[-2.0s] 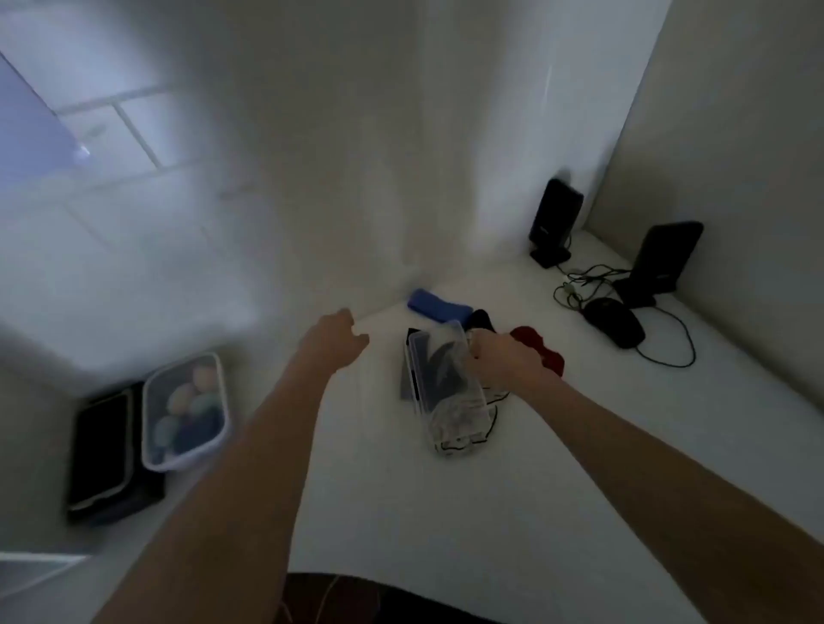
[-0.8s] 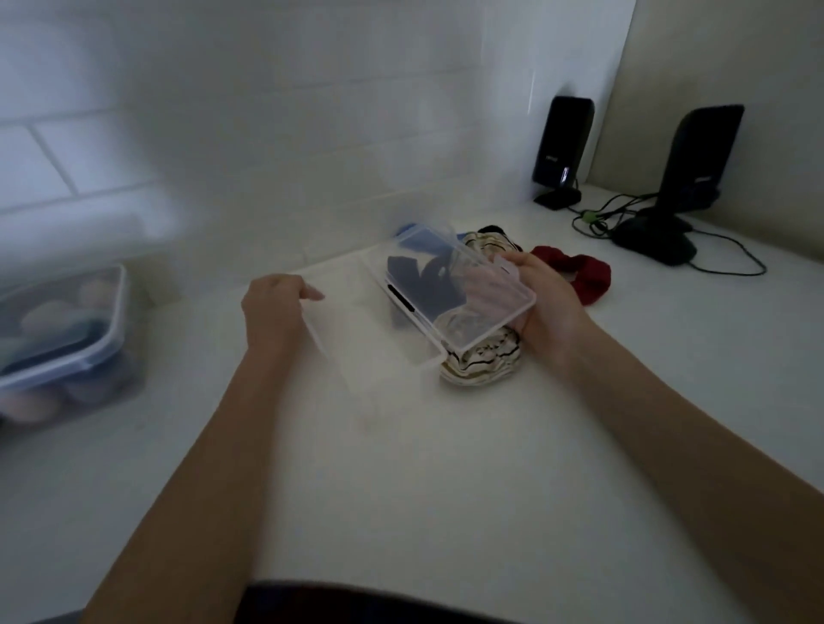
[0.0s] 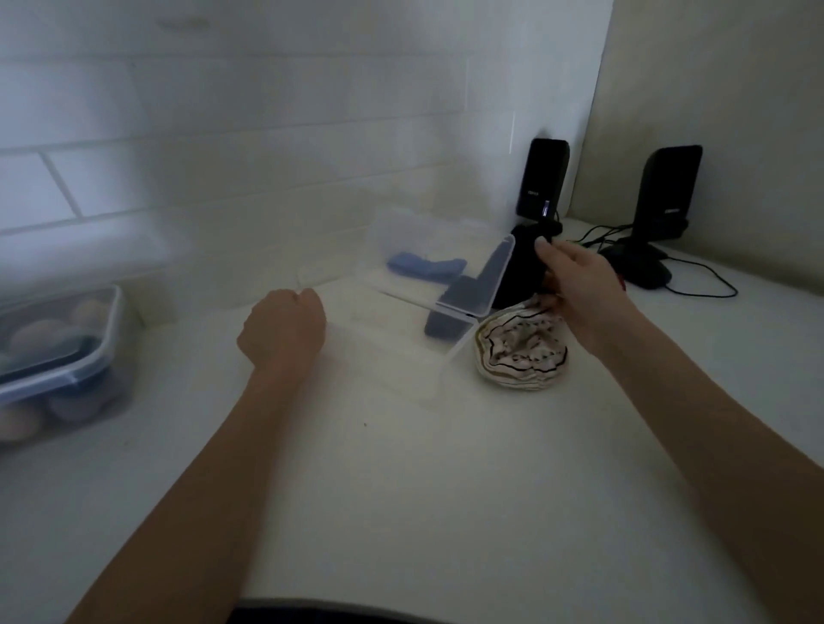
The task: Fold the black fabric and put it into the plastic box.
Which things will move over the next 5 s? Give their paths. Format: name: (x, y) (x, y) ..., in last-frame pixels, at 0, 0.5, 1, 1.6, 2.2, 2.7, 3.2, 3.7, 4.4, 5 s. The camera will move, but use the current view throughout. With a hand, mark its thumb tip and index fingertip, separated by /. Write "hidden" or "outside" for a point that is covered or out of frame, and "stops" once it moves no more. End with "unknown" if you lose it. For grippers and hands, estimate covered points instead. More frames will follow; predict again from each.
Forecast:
transparent plastic box with hinged lid: (393, 315) (416, 347) stops
black fabric band: (521, 264) (497, 252) (448, 295) (432, 288) (437, 294) (429, 263) (404, 287) (418, 272) (425, 295) (433, 267)
left hand: (298, 293)/(298, 312) (360, 303)/(333, 338) (409, 250)/(402, 221) (437, 309)/(434, 292) (441, 314)/(459, 301) (415, 270)/(380, 268) (389, 243)/(420, 273) (419, 292)/(443, 268) (418, 295)/(437, 281) (423, 290)/(443, 264)
right hand: (532, 243)/(522, 249) (524, 214)/(504, 225) (455, 285)/(440, 264) (446, 283)/(447, 263) (448, 267)/(464, 252) (439, 285)/(435, 256) (415, 327)/(402, 304) (427, 276)/(428, 274) (444, 320)/(416, 285) (437, 263)/(438, 288)

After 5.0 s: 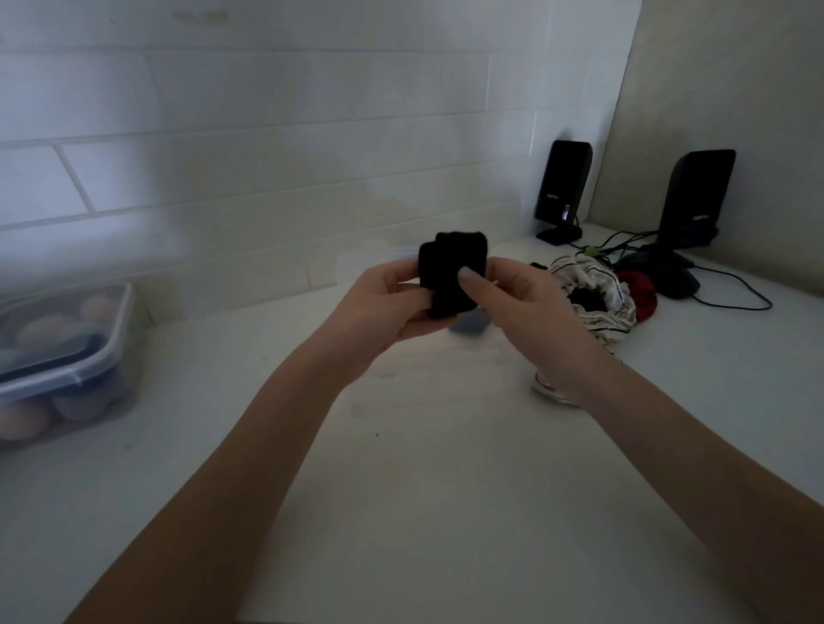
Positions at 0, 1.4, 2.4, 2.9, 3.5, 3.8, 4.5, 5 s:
black fabric band: (452, 272) (460, 314) (435, 303) (358, 364) stops
left hand: (441, 296)/(463, 269) (476, 317)/(483, 312) (430, 289)/(424, 270) (356, 253)/(357, 291) (369, 265)/(355, 304) (373, 270)/(355, 311) (383, 282)/(369, 312) (387, 283)/(365, 311)
right hand: (457, 268)/(456, 294) (468, 279)/(455, 282) (438, 286)/(441, 273) (356, 343)/(370, 320) (363, 369)/(354, 344) (355, 383)/(352, 345) (427, 262)/(428, 261) (486, 303)/(484, 250)

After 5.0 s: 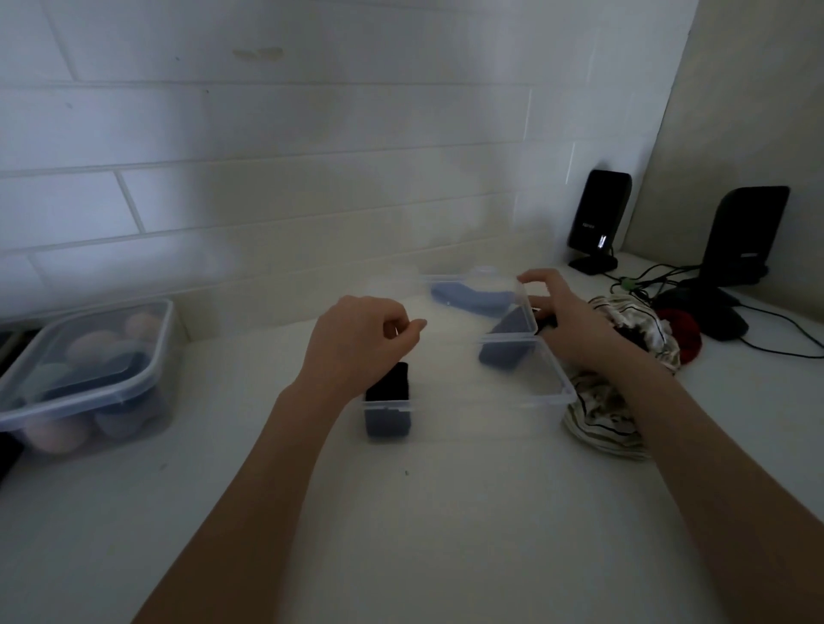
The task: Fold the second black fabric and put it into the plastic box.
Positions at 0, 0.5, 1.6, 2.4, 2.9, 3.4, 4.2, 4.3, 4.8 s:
black fabric band: (509, 340) (507, 349) (442, 279) (433, 290) (423, 276) (400, 311) (412, 296) (411, 294) (424, 301)
left hand: (422, 315)/(398, 341) (423, 322)/(401, 343) (448, 296)/(439, 299) (428, 293)/(438, 286) (383, 245)/(434, 293) (392, 264)/(415, 278) (398, 270)/(426, 266) (402, 273)/(428, 265) (425, 268)/(444, 278)
right hand: (519, 336)/(519, 282) (518, 354)/(508, 343) (408, 336)/(438, 291) (429, 264)/(430, 279) (430, 295)/(420, 272) (412, 346)/(385, 315) (419, 267)/(428, 293) (417, 265)/(425, 287) (425, 268)/(443, 280)

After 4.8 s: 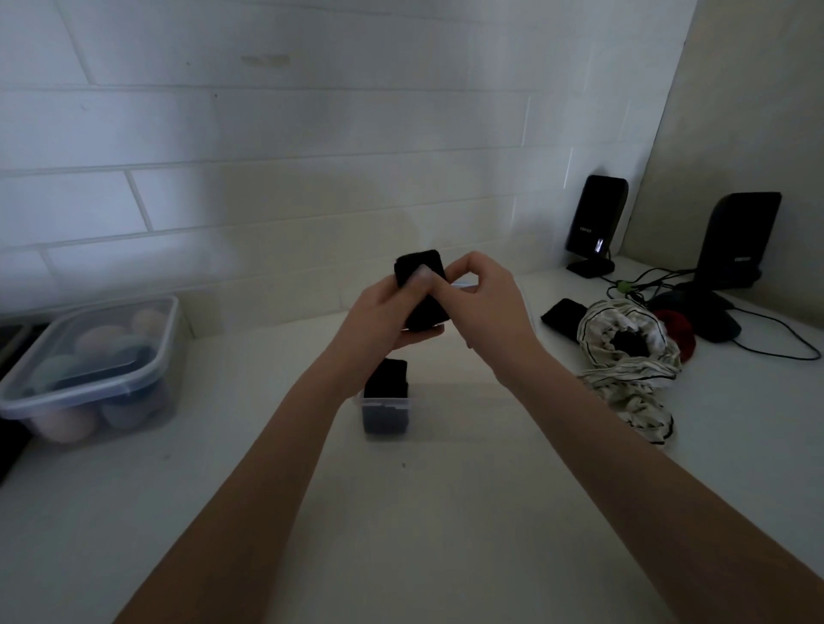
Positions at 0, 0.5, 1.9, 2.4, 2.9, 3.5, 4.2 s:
black fabric band: (421, 291) (433, 302) (439, 342) (424, 391) (423, 403) stops
left hand: (424, 267)/(442, 277) (423, 277)/(443, 295) (405, 261)/(399, 304) (426, 318)/(397, 347) (414, 346)/(397, 367) (417, 360)/(412, 373) (411, 328)/(396, 347)
right hand: (424, 266)/(442, 279) (439, 247)/(442, 285) (428, 307)/(437, 309) (427, 371)/(437, 352) (414, 379)/(417, 378) (419, 415)/(408, 380) (550, 292)/(553, 283)

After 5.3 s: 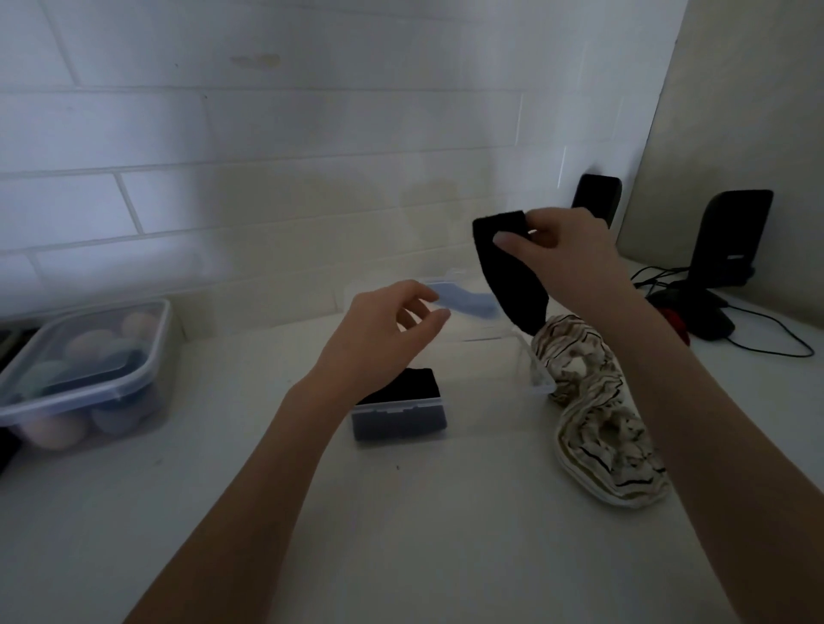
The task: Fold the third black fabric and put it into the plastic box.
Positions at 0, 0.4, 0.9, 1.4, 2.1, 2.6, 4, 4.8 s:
black fabric band: (511, 270) (468, 270) (440, 291) (429, 294) (444, 309) (409, 302) (422, 307) (425, 314)
left hand: (444, 307)/(441, 300) (465, 318)/(448, 277) (453, 310)/(446, 295) (454, 308)/(467, 317) (469, 328)/(476, 333) (381, 260)/(396, 285) (403, 295)/(435, 285) (432, 324)/(416, 284)
right hand: (498, 228)/(504, 243) (475, 219)/(466, 210) (445, 251)/(444, 241) (425, 280)/(420, 281) (436, 255)/(410, 282) (385, 295)/(380, 275) (429, 298)/(407, 279) (422, 283)/(417, 280)

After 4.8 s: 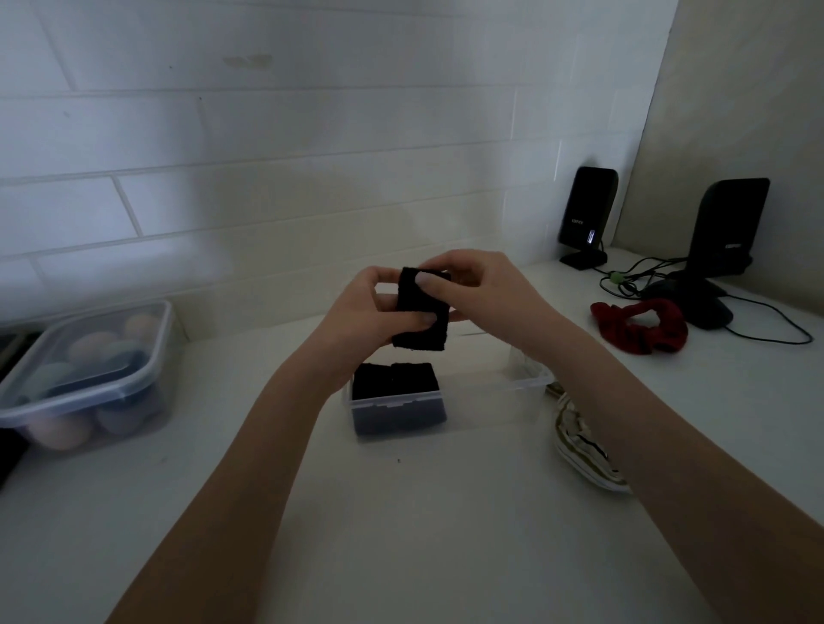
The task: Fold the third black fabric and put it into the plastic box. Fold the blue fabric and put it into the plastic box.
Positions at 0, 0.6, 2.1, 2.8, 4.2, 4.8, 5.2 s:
black fabric band: (422, 309) (446, 350) (452, 388) (463, 384) stops
blue fabric band: (453, 290) (453, 290) (453, 290) (453, 290) (436, 285) (421, 259) (400, 293)
left hand: (430, 318)/(413, 279) (439, 316)/(416, 310) (444, 378)/(445, 364) (408, 300)/(383, 325) (446, 293)/(450, 287) (397, 268)/(402, 278) (402, 273)/(413, 274)
right hand: (419, 278)/(414, 275) (431, 326)/(440, 333) (461, 394)/(440, 366) (525, 265)/(513, 260) (434, 222)/(439, 242) (428, 285)/(413, 273) (421, 327)/(396, 303)

